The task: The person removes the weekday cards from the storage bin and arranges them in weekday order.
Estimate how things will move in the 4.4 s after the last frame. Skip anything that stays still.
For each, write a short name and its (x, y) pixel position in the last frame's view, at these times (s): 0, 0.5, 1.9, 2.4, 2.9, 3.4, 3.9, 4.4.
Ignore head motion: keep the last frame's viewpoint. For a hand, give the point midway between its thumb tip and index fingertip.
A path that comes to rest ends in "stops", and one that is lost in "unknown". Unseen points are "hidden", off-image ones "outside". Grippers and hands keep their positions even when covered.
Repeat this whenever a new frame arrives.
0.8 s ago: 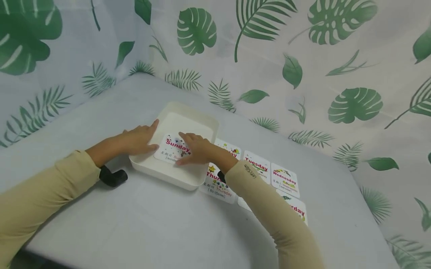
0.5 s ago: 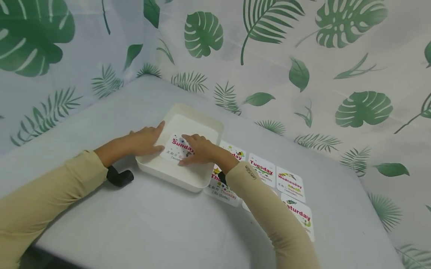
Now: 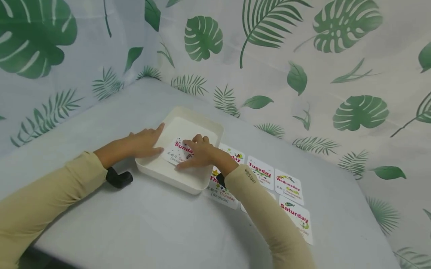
Sunday flashcard: (182, 152) (180, 153) hidden (177, 154) (177, 155) (197, 152) (236, 188) (249, 240)

